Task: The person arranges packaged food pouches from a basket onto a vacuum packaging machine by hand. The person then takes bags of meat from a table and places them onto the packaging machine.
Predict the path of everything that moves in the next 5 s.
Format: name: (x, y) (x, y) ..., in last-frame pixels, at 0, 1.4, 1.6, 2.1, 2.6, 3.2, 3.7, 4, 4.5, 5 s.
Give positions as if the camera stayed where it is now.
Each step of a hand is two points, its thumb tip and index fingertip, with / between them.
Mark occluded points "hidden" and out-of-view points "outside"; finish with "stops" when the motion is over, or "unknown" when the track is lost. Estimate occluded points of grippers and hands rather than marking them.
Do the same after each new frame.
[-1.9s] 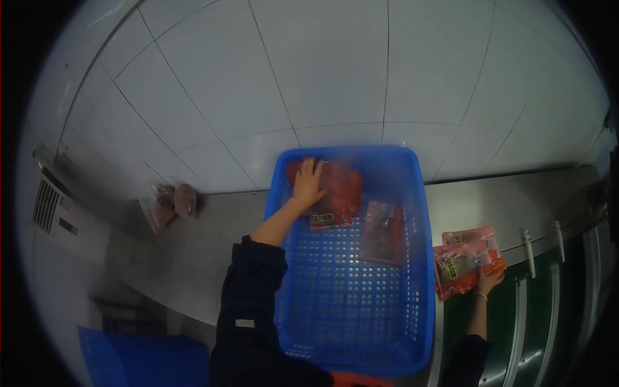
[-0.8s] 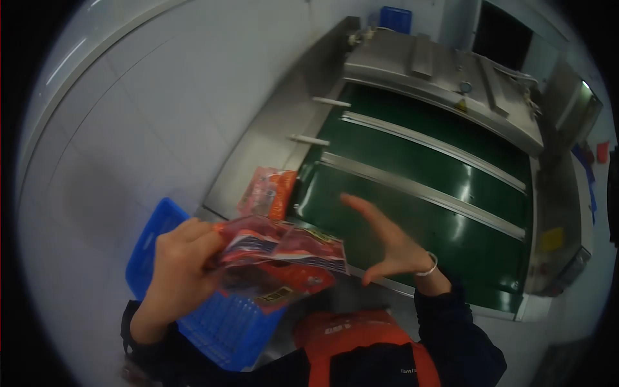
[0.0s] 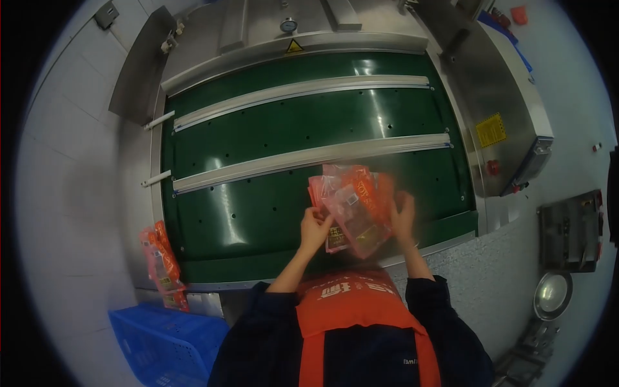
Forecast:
stack of orange meat pouches: (352, 211) (349, 195) stops
orange meat pouch: (358, 213) (436, 143) (430, 138) (432, 140) (432, 140) (440, 139) (429, 126) (419, 122) stops
left hand: (331, 218)/(319, 209) (426, 135)/(428, 137) (423, 134)/(422, 135) (421, 127)/(423, 124) (426, 125)/(430, 127) (423, 117)/(430, 122) (406, 108)/(412, 110) (407, 111)/(407, 112) (412, 109)/(409, 108) (407, 112)/(404, 112)
right hand: (391, 200)/(400, 193) (448, 123)/(446, 115) (444, 119)/(442, 111) (445, 123)/(442, 122) (447, 143)/(439, 138) (458, 136)/(452, 133) (446, 114)/(443, 108) (426, 106)/(424, 105) (423, 108)/(422, 107) (423, 108)/(422, 110)

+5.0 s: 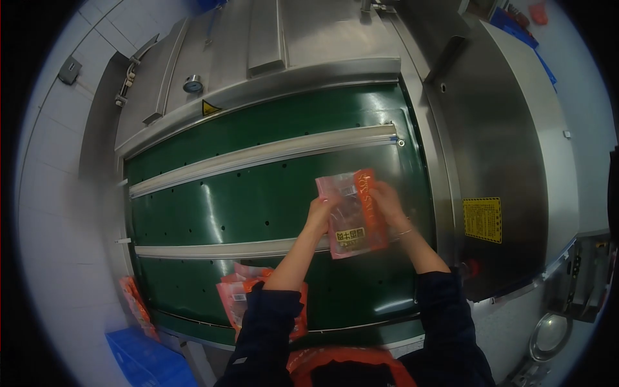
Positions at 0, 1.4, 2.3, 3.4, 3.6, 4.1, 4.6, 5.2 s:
orange meat pouch: (352, 214) (364, 166) stops
orange meat pouch: hidden hidden (256, 313) (372, 264) (372, 261) (386, 256) stops
orange meat pouch: hidden hidden hidden hidden hidden (270, 308) (262, 289) (296, 194)
left hand: (340, 198)/(340, 194) (336, 159)/(332, 161) (221, 317)/(213, 313) (346, 252)/(346, 253) (345, 249)/(344, 251) (238, 304)/(234, 300) (237, 279)/(240, 280) (274, 179)/(274, 182)
right hand: (370, 188)/(369, 188) (392, 150)/(395, 148) (265, 308)/(263, 300) (397, 252)/(404, 247) (398, 248)/(404, 243) (281, 303)/(284, 293) (288, 277)/(293, 275) (317, 165)/(325, 163)

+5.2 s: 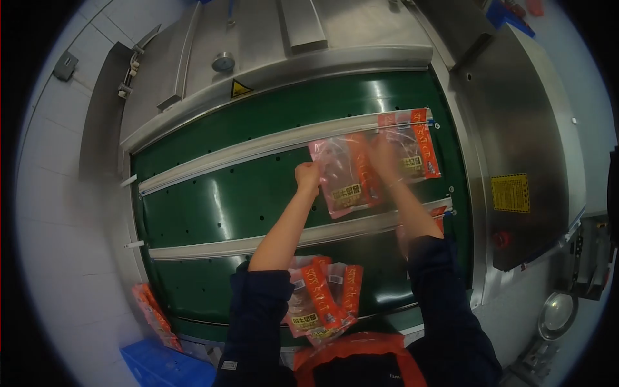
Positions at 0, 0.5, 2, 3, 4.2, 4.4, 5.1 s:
orange meat pouch: (346, 175) (349, 157) stops
orange meat pouch: hidden hidden (288, 240) (287, 200) (288, 185) (289, 182) (288, 171)
left hand: (319, 161)/(318, 165) (324, 140)/(324, 147) (272, 229)/(268, 226) (262, 188)/(264, 187) (260, 177)/(263, 177) (260, 171)/(264, 172) (257, 155)/(259, 160)
right hand: (368, 146)/(375, 144) (371, 130)/(375, 126) (299, 230)/(301, 230) (297, 165)/(305, 160) (300, 154)/(304, 154) (301, 149)/(304, 149) (305, 147)/(306, 142)

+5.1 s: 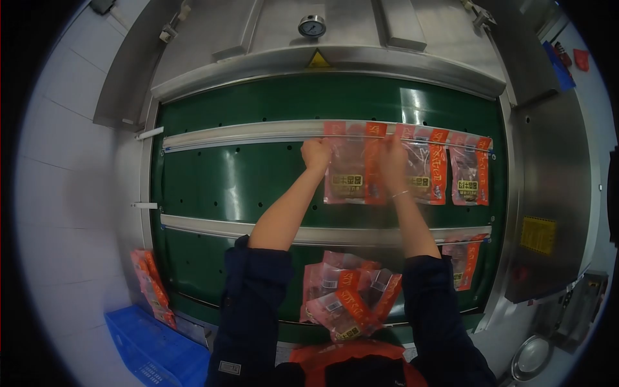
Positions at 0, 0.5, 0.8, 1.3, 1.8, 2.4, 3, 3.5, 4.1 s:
stack of orange meat pouches: (349, 293) (349, 293) (349, 293) (349, 293) (349, 293) (349, 293) (332, 289) (295, 279) (296, 281)
orange meat pouch: hidden (345, 310) (333, 310) (277, 199) (286, 171) (289, 161) stops
orange meat pouch: hidden hidden hidden hidden hidden hidden (376, 299) (393, 290) (393, 286)
left hand: (326, 138)/(325, 144) (304, 284)/(300, 283) (304, 305)/(301, 302) (254, 178)/(258, 182) (264, 154)/(260, 156) (267, 141)/(256, 145) (309, 283)/(303, 273) (312, 284)/(294, 270) (373, 271)/(373, 272)
right hand: (384, 145)/(386, 140) (377, 290)/(379, 287) (355, 294)/(357, 293) (303, 174)/(304, 171) (310, 149)/(311, 148) (315, 142)/(316, 140) (417, 301)/(422, 299) (418, 284)/(417, 283) (417, 271)/(414, 269)

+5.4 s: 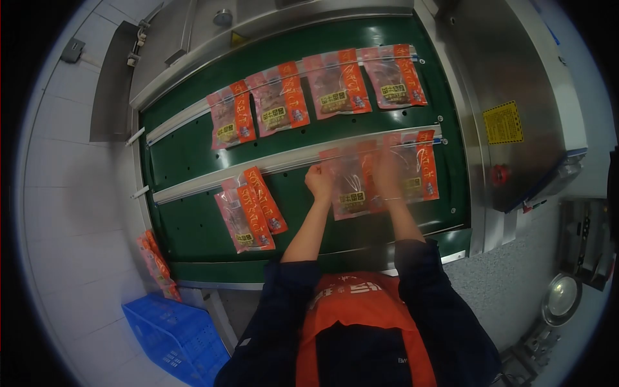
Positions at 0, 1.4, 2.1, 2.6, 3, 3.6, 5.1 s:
orange meat pouch: hidden (294, 208) (302, 189) (294, 191) stops
orange meat pouch: hidden (214, 220) (214, 220) (214, 220) (214, 220) (223, 226) (233, 201)
left hand: (324, 162)/(325, 167) (260, 201)/(261, 201) (268, 176)/(271, 177) (205, 231)/(204, 229) (255, 201)/(252, 197) (209, 224)/(213, 225) (144, 263)/(145, 265)
right hand: (377, 155)/(381, 148) (301, 188)/(306, 189) (314, 165)/(320, 164) (276, 205)/(275, 194) (290, 164)/(286, 151) (227, 213)/(227, 210) (159, 258)/(162, 256)

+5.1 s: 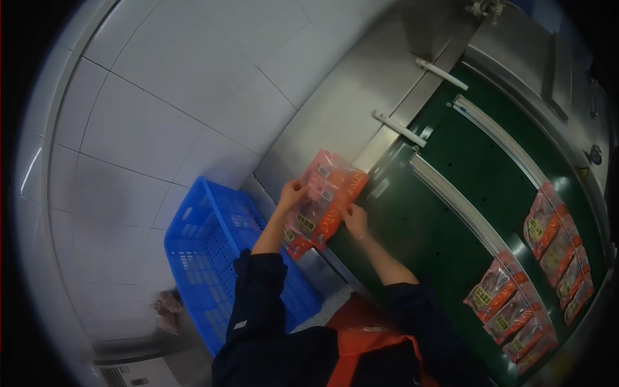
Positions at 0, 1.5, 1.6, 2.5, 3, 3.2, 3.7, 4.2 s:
orange meat pouch: (327, 196) (510, 185) (512, 184) stops
orange meat pouch: hidden (432, 223) (432, 223) (421, 222) (446, 257) (456, 253) stops
left hand: (306, 187)/(302, 188) (501, 157)/(498, 156) (504, 154)/(501, 153) (417, 201)/(418, 203) (436, 237)/(438, 241) (450, 231)/(447, 236) (439, 211)/(436, 209) (293, 174)/(283, 166)
right hand: (340, 211)/(343, 212) (534, 189)/(536, 188) (535, 188)/(537, 188) (441, 233)/(449, 226) (471, 258)/(477, 249) (482, 263)/(486, 258) (482, 256)/(488, 250) (352, 197)/(356, 194)

